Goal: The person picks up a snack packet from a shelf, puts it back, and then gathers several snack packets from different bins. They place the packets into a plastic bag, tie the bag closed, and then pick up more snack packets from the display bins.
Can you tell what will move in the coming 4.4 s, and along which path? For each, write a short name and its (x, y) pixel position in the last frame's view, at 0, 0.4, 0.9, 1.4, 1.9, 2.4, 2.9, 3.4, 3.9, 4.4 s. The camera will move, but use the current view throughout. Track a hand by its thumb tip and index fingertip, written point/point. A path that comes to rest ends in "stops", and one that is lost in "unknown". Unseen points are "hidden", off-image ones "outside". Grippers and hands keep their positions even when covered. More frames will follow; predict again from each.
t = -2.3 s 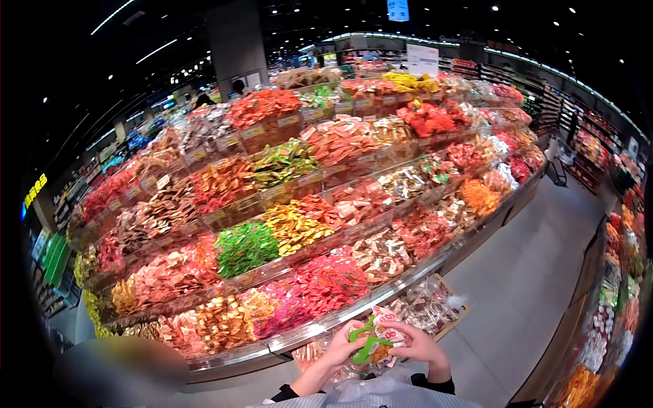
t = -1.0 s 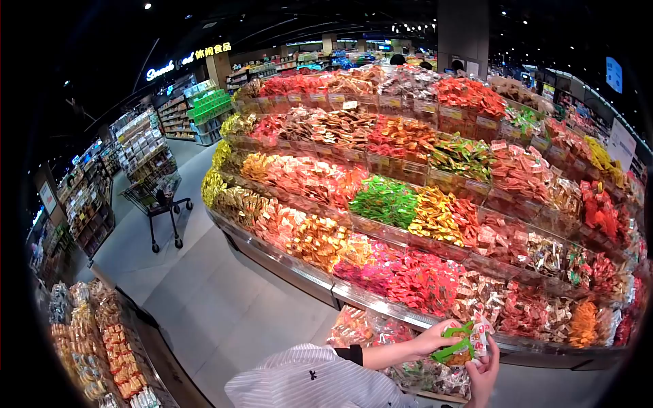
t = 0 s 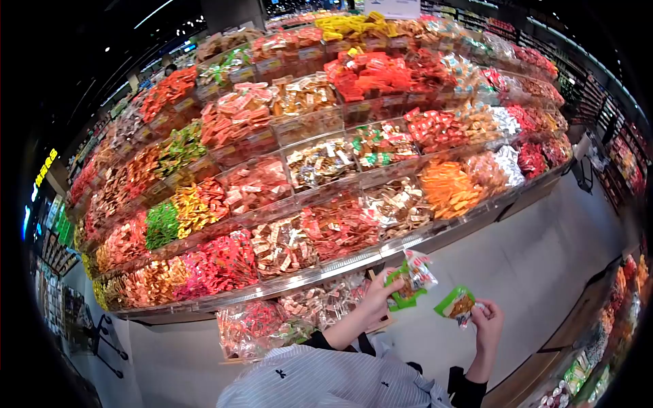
bunch of green snack packets: (408, 280) (408, 226) (423, 194) (422, 183) (377, 164) (321, 173) (299, 195) (280, 237) (290, 183) (328, 120)
green and white snack packet: (456, 305) (480, 231) (473, 163) (457, 150) (435, 131) (371, 103) (327, 124) hidden hidden hidden
left hand: (403, 279)/(402, 270) (402, 223)/(398, 215) (421, 194)/(412, 193) (419, 185)/(411, 185) (373, 165)/(364, 165) (313, 173)/(311, 173) (294, 198)/(288, 198) (275, 243)/(268, 244) (284, 186)/(278, 188) (327, 119)/(315, 122)
right hand: (473, 307)/(475, 298) (493, 231)/(494, 222) (481, 164)/(476, 161) (464, 152)/(455, 140) (434, 123)/(429, 112) (377, 102)/(366, 87) (328, 119)/(318, 115) (247, 39)/(246, 43) (294, 100)/(285, 101) (342, 98)/(332, 95)

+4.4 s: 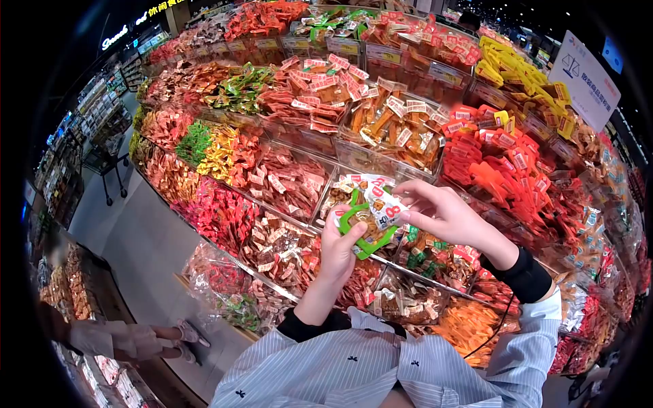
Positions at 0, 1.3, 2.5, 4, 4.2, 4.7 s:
bunch of green snack packets: (367, 219) (280, 260) (367, 235) (297, 214) (318, 195) (329, 156)
green and white snack packet: (384, 210) outside hidden hidden hidden hidden
left hand: (364, 220)/(351, 206) (269, 260)/(267, 253) (375, 226)/(368, 214) (293, 213)/(289, 202) (317, 193)/(309, 181) (328, 158)/(320, 155)
right hand: (404, 213)/(399, 192) outside (410, 200)/(403, 192) (345, 49)/(342, 52) (331, 136)/(329, 133) (335, 142)/(337, 146)

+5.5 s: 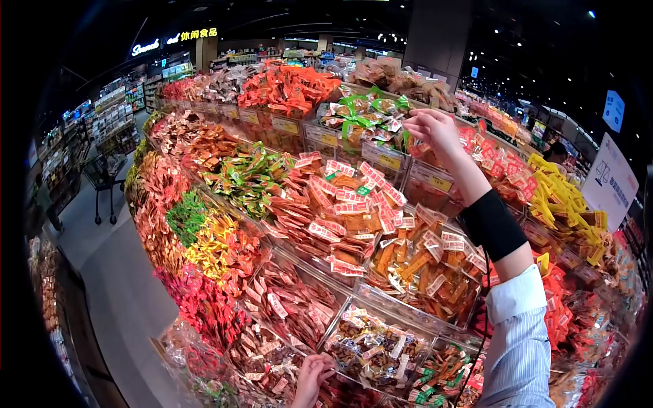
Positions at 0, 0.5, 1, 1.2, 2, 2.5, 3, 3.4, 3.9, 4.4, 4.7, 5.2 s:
left hand: (321, 363)/(323, 354) (336, 376)/(341, 374) outside outside unknown
right hand: (424, 109)/(415, 110) outside/(469, 393) outside outside unknown

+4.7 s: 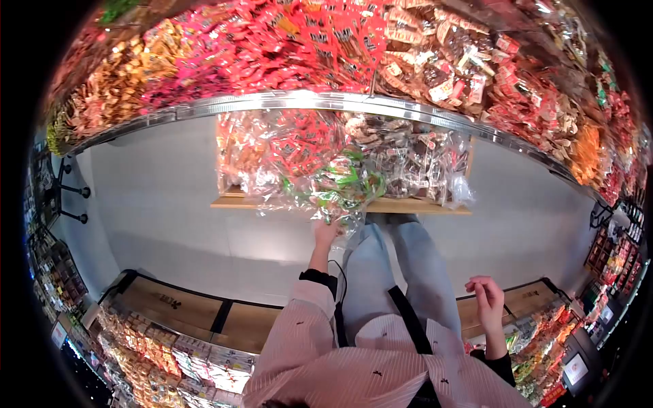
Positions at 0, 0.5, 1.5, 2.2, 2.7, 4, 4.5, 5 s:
bunch of green snack packets: hidden (333, 251) (519, 366) (555, 338) (565, 296) (602, 232) (577, 242) (554, 250)
green and white snack packet: hidden hidden hidden (572, 321) (615, 264) hidden hidden hidden
left hand: (340, 218)/(325, 209) (331, 255)/(329, 239) (508, 367)/(521, 328) (552, 340)/(559, 307) (565, 307)/(570, 272) (607, 247)/(595, 232) unknown
right hand: (478, 280)/(473, 278) (501, 303)/(495, 297) (540, 375)/(552, 356) (578, 328)/(578, 323) (619, 264)/(620, 255) unknown

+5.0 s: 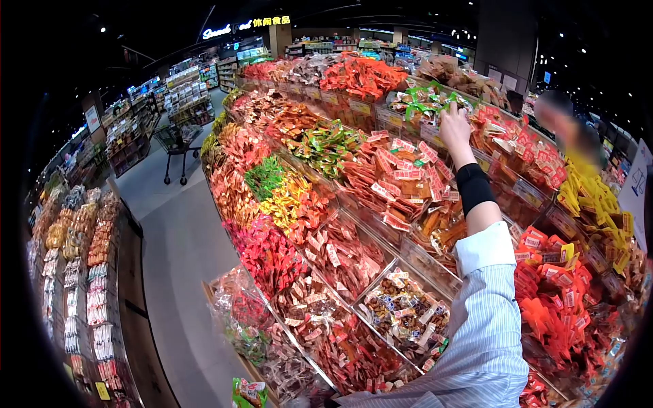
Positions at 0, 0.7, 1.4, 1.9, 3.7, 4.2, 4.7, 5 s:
bunch of green snack packets: (249, 394) (292, 369) (278, 406) (273, 405) hidden hidden outside outside
green and white snack packet: hidden hidden hidden hidden hidden hidden (258, 369) (336, 374)
left hand: outside/(247, 407) (298, 381)/(264, 341) (263, 397)/(249, 376) (262, 396)/(247, 379) unknown
right hand: (446, 118)/(446, 113) (352, 386)/(326, 374) outside outside unknown

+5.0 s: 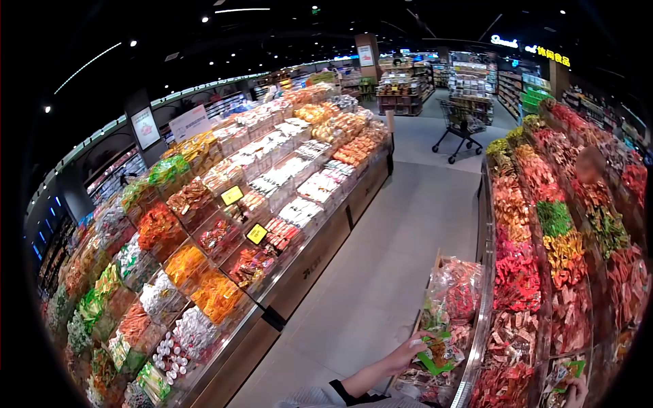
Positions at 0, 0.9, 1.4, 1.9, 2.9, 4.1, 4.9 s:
bunch of green snack packets: (436, 352) (444, 367) hidden hidden (496, 390) (468, 368) (572, 372)
green and white snack packet: (567, 375) (596, 323) hidden hidden hidden hidden hidden
left hand: (427, 343)/(432, 335) (431, 365)/(431, 364) unknown
right hand: (576, 382)/(573, 378) (606, 326)/(603, 325) unknown

